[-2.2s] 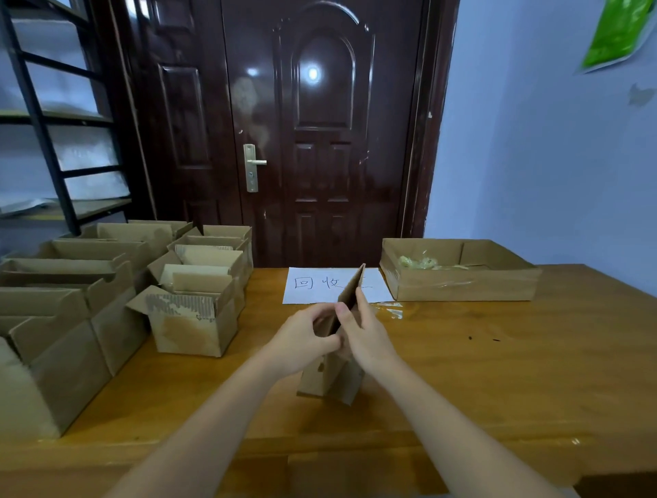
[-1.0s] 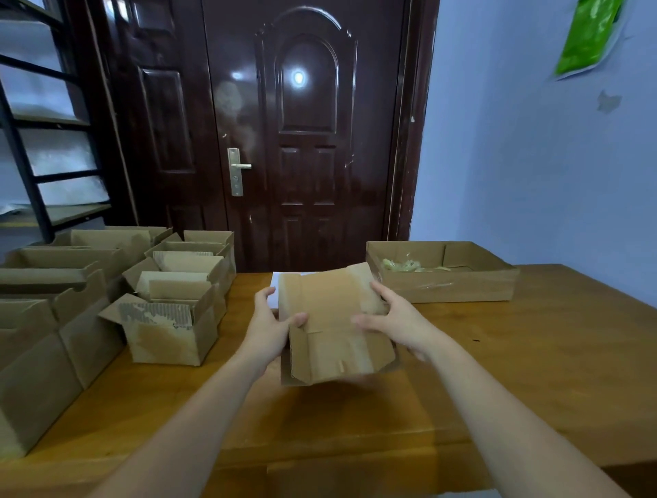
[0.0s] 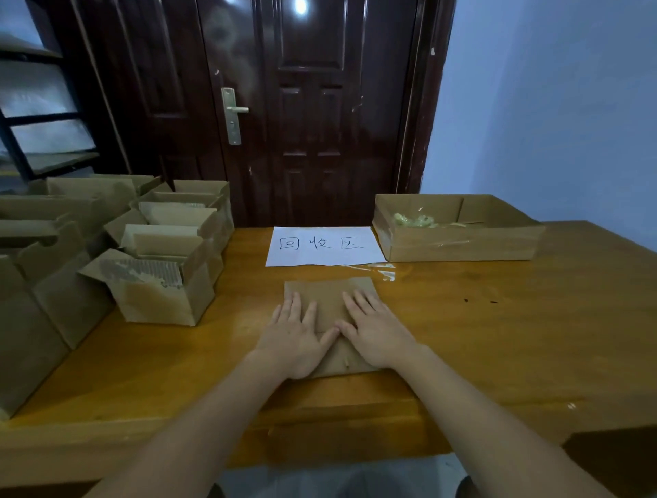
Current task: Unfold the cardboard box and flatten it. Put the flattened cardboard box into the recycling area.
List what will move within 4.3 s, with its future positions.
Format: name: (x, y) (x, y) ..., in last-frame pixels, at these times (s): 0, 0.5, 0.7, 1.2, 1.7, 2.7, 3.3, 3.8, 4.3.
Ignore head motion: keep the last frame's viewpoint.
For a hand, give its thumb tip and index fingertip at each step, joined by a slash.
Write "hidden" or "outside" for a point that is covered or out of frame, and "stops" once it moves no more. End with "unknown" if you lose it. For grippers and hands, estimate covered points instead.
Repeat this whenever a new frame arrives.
brown cardboard box: (334, 324) (337, 323) (363, 320) (448, 313) (471, 292) (479, 277) stops
small cardboard box with torn flaps: (156, 284) (156, 284) (156, 284) (156, 284) (156, 284) (156, 284) (194, 294) (309, 284) (319, 287)
left hand: (335, 324)/(311, 297) (344, 332)/(326, 303) (374, 333)/(353, 302) (469, 336)/(448, 304) (476, 308)/(463, 283) (226, 244)/(208, 211) (171, 278)/(152, 246) (299, 264)/(292, 250) (324, 290)/(299, 248)
right hand: (337, 320)/(344, 295) (340, 319)/(348, 293) (367, 317)/(374, 292) (449, 311)/(466, 299) (472, 288)/(478, 272) (220, 249)/(223, 213) (197, 279)/(193, 275) (340, 284)/(335, 280) (324, 280)/(336, 245)

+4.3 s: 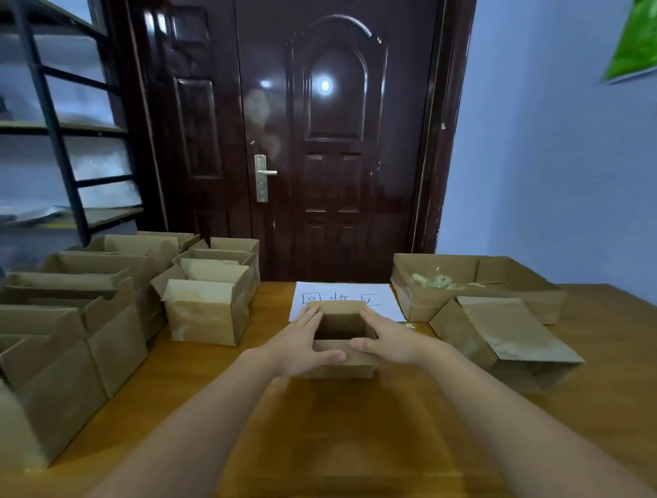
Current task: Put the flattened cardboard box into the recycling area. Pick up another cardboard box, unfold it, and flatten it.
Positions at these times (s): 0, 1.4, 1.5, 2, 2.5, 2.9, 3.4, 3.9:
small cardboard box with torn flaps: (339, 344) (337, 332) (335, 326) (332, 311) (337, 358) (336, 364) stops
strip of clear packing tape: hidden hidden hidden hidden (330, 326) (336, 338) stops
left hand: (348, 351)/(323, 307) (316, 374)/(300, 323) (313, 364)/(299, 318) (323, 352)/(290, 288) (328, 336)/(310, 320) (328, 386)/(323, 345) (339, 397)/(333, 353) (335, 387)/(331, 357)
right hand: (348, 340)/(358, 305) (363, 370)/(371, 322) (362, 364)/(369, 316) (356, 321)/(371, 290) (349, 344)/(352, 314) (365, 345)/(353, 321) (353, 396)/(343, 343) (349, 395)/(343, 342)

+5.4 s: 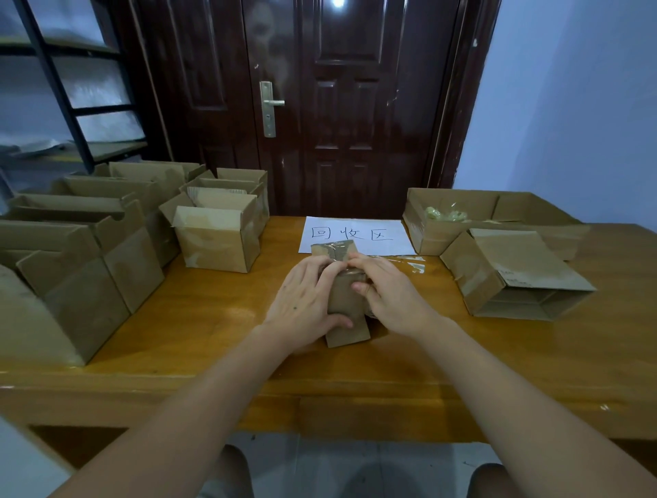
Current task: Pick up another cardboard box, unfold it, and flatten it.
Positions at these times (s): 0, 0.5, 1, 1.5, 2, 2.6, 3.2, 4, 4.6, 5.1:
small cardboard box with torn flaps: (344, 295) (346, 297) (341, 296) (346, 294) (344, 295) (341, 295) (340, 291) (344, 280) (337, 277) (329, 276)
strip of clear packing tape: (338, 254) (340, 262) (341, 264) (344, 260) (343, 262) (335, 260) (337, 251) hidden hidden (324, 243)
left hand: (355, 323)/(340, 265) (351, 319)/(344, 281) (334, 299)/(336, 277) (355, 317)/(338, 281) (336, 300)/(338, 279) (339, 304)/(335, 278) (345, 329)/(338, 253) (345, 313)/(342, 299) (341, 303)/(336, 302) (332, 294)/(325, 295)
right hand: (356, 283)/(346, 260) (358, 298)/(350, 273) (348, 324)/(346, 273) (348, 301)/(348, 274) (352, 305)/(345, 275) (355, 304)/(344, 275) (356, 274)/(346, 252) (359, 266)/(351, 249) (352, 260)/(345, 238) (338, 285)/(335, 235)

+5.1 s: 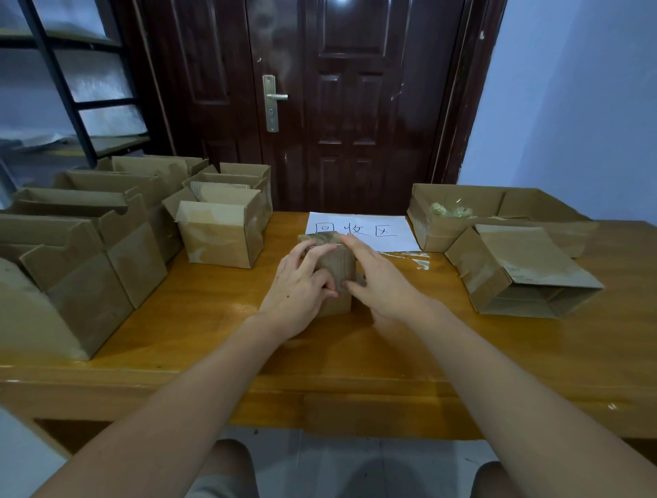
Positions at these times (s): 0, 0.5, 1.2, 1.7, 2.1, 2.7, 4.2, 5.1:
small cardboard box with torn flaps: (334, 272) (329, 278) (326, 279) (323, 276) (324, 276) (323, 279) (329, 280) (343, 287)
left hand: (337, 291)/(329, 292) (322, 290)/(317, 289) (310, 288)/(319, 278) (311, 268)/(311, 265) (314, 287)/(318, 254) (312, 281)/(318, 261) (333, 285)/(315, 245) (339, 288)/(321, 247)
right hand: (343, 282)/(339, 231) (327, 296)/(326, 266) (328, 304)/(322, 274) (325, 283)/(320, 271) (325, 288)/(327, 287) (324, 296)/(320, 271) (322, 250)/(324, 255) (331, 253)/(329, 248)

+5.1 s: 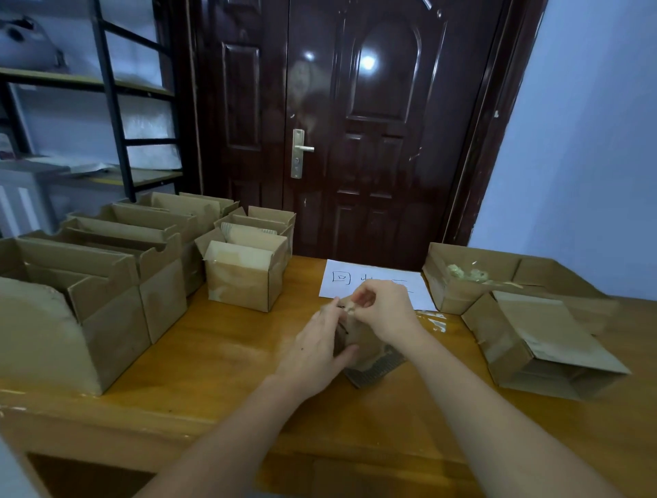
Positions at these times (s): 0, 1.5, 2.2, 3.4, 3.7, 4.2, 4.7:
small cardboard box with torn flaps: (361, 344) (357, 345) (360, 342) (344, 333) stops
strip of clear packing tape: (349, 306) (364, 312) (380, 308) (382, 330) stops
left hand: (357, 344)/(343, 300) (359, 333)/(344, 312) (349, 332)/(347, 299) (388, 338)/(370, 292) (388, 350)/(371, 292) (384, 349)/(372, 293) (382, 349)/(371, 294)
right hand: (352, 308)/(352, 302) (350, 305)/(360, 302) (368, 303)/(374, 294) (385, 322)/(382, 319) (381, 333)/(389, 322) (383, 334)/(385, 322) (382, 332)/(385, 327)

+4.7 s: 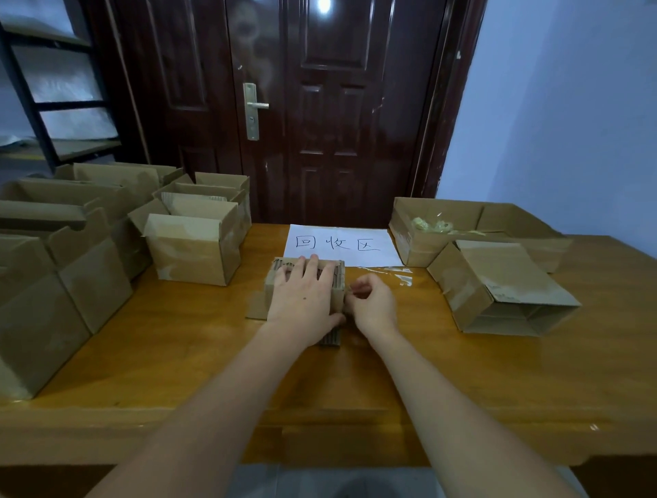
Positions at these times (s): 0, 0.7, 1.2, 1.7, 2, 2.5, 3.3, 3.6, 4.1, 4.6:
small cardboard box with torn flaps: (306, 298) (314, 301) (347, 302) (347, 301) (347, 303) (343, 308) (342, 308) (340, 306) (338, 301) (340, 298)
strip of clear packing tape: (348, 293) (355, 291) (401, 249) (428, 214) (419, 220) hidden hidden hidden hidden hidden
left hand: (347, 310)/(332, 255) (358, 310)/(330, 254) (387, 319)/(360, 265) (391, 315)/(364, 261) (391, 316)/(362, 264) (360, 294)/(348, 269) (324, 320)/(336, 301) (335, 302)/(339, 280) (348, 307)/(328, 257) (347, 307)/(344, 284)
right hand: (347, 293)/(350, 288) (352, 290)/(353, 289) (404, 255)/(402, 248) (432, 211)/(432, 208) (423, 221)/(415, 214) (352, 277)/(352, 257) (367, 308)/(355, 285) (360, 320)/(351, 291) (341, 312)/(346, 264) (336, 317)/(343, 254)

